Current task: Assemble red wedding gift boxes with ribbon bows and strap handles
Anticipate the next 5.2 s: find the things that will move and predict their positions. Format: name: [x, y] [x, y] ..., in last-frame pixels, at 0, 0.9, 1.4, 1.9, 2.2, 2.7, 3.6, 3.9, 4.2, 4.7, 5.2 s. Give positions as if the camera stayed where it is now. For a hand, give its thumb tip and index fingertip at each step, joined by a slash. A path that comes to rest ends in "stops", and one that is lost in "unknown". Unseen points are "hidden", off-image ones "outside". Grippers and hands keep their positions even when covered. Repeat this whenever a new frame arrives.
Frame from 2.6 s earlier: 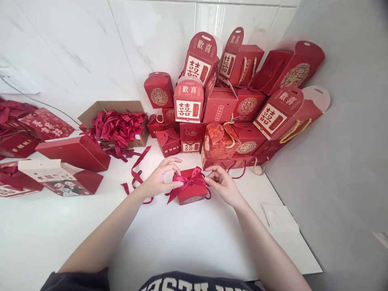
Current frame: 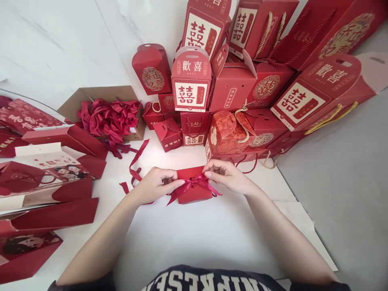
red gift box with ribbon bow: [194, 185] [192, 185] [193, 185] [195, 187] [192, 184] [193, 185] [197, 191] [196, 192] [198, 192] [198, 200] [199, 202]
left hand: [184, 181]/[172, 190] [182, 178]/[167, 186] [193, 179]/[169, 182] [190, 177]/[171, 181] [190, 178]/[172, 183] [195, 186]/[180, 189] [199, 189]/[175, 187] [201, 186]/[176, 186] [202, 193]/[180, 185] [203, 205]/[181, 192] [196, 181]/[181, 190]
right hand: [205, 173]/[205, 176] [204, 178]/[211, 183] [204, 194]/[214, 206] [218, 196]/[221, 200] [187, 211]/[188, 201] [182, 206]/[177, 207] [205, 205]/[210, 219] [201, 221]/[211, 227] [225, 190]/[221, 192] [207, 193]/[224, 196] [200, 213]/[203, 194]

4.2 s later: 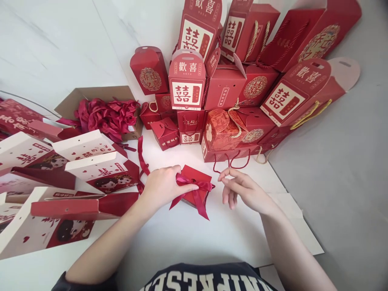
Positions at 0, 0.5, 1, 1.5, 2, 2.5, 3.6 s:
red gift box with ribbon bow: [195, 186] [195, 193] [196, 195] [199, 190] [195, 184] [196, 184] [191, 196]
left hand: [199, 187]/[178, 181] [200, 197]/[179, 187] [193, 174]/[179, 184] [195, 189]/[184, 189] [198, 182]/[179, 188] [197, 182]/[179, 189] [192, 192]/[176, 191]
right hand: [220, 181]/[217, 185] [203, 184]/[219, 188] [197, 201]/[200, 185] [193, 210]/[184, 207] [188, 202]/[179, 201] [185, 213]/[180, 211] [193, 183]/[199, 187]

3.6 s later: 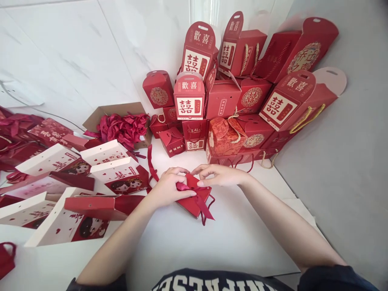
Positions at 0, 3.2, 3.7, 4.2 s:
red gift box with ribbon bow: [195, 196] [222, 231] stops
white cartoon couple gift box: [70, 222] [171, 146] [177, 147] [182, 148]
plain red gift box: [103, 207] [103, 207] [162, 197] [292, 165]
left hand: [197, 194]/[182, 193] [159, 148]/[160, 153] unknown
right hand: [197, 185]/[203, 189] [199, 201]/[193, 183] [182, 184]/[189, 187] [307, 174]/[306, 185]

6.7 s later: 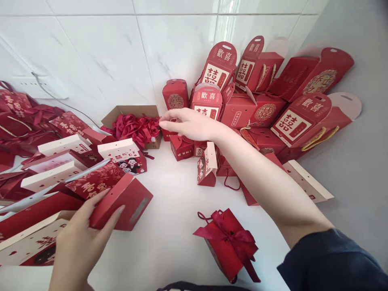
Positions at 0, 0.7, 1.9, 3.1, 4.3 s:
plain red gift box: [123, 203] [194, 161] stops
white cartoon couple gift box: [124, 157] [124, 157] [135, 157] [171, 134] [171, 134]
plain red gift box: hidden hidden hidden [96, 249] [156, 171]
left hand: [123, 207]/[110, 191] [154, 162]/[145, 145] [132, 149]/[129, 148] [104, 231]/[92, 217] [159, 171]/[156, 145]
right hand: [159, 123]/[162, 126] [264, 190]/[251, 187] [251, 171]/[242, 172] [242, 173]/[237, 178] [243, 174]/[239, 178]

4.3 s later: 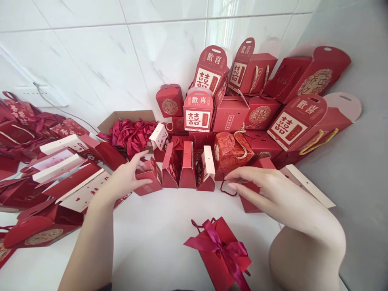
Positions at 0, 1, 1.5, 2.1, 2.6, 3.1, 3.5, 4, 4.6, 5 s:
red gift box with ribbon bow: [222, 253] [222, 253] [222, 253] [222, 253] [222, 253] [222, 253] [222, 253] [220, 252] [208, 225] [202, 241]
plain red gift box: [147, 177] [172, 122] [175, 129] stops
white cartoon couple gift box: [85, 192] [85, 192] [85, 192] [115, 193] [152, 169] stops
red gift box with white lining: [73, 179] [73, 179] [73, 179] [91, 181] [97, 182] [132, 164] [137, 152] stops
left hand: [151, 177]/[149, 151] [173, 119]/[178, 116] [168, 128]/[175, 118] [113, 180]/[111, 180] [99, 165]/[79, 156] [127, 159]/[125, 162] [137, 153]/[134, 142] [187, 197]/[189, 195] [201, 245]/[186, 222] [181, 194]/[186, 193]
right hand: [232, 183]/[229, 186] [233, 182]/[228, 186] [232, 183]/[227, 187] [227, 185]/[224, 188] [227, 185]/[223, 188] [223, 186]/[221, 189] [226, 194]/[222, 194] [244, 269]/[214, 209] [219, 197]/[216, 196] [233, 222]/[240, 235]

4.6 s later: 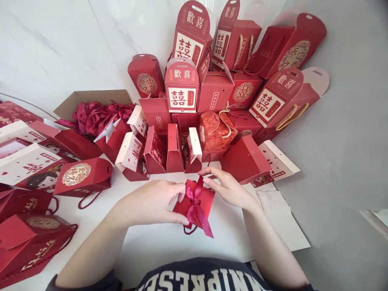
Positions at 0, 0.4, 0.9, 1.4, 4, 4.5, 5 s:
red gift box with ribbon bow: [195, 204] [191, 219] [194, 230] [198, 229] hidden hidden hidden
red hexagonal gift box: [30, 247] [30, 247] [30, 247] [30, 247] [30, 247] [62, 242] [94, 230]
dark red hexagonal gift box: hidden [6, 211] [6, 211] [6, 211] [6, 211] outside [57, 202]
red box with gold emblem: [83, 176] [83, 176] [83, 176] [83, 176] [83, 176] [83, 176] [98, 171]
left hand: [190, 222]/[174, 205] [166, 179]/[172, 178] [181, 213]/[175, 213] [195, 234]/[205, 230] unknown
right hand: [205, 177]/[202, 177] [218, 197]/[225, 208] [214, 227]/[205, 209] [203, 210]/[208, 218] [204, 214]/[205, 217] [202, 217]/[202, 221] [141, 239]/[130, 219]

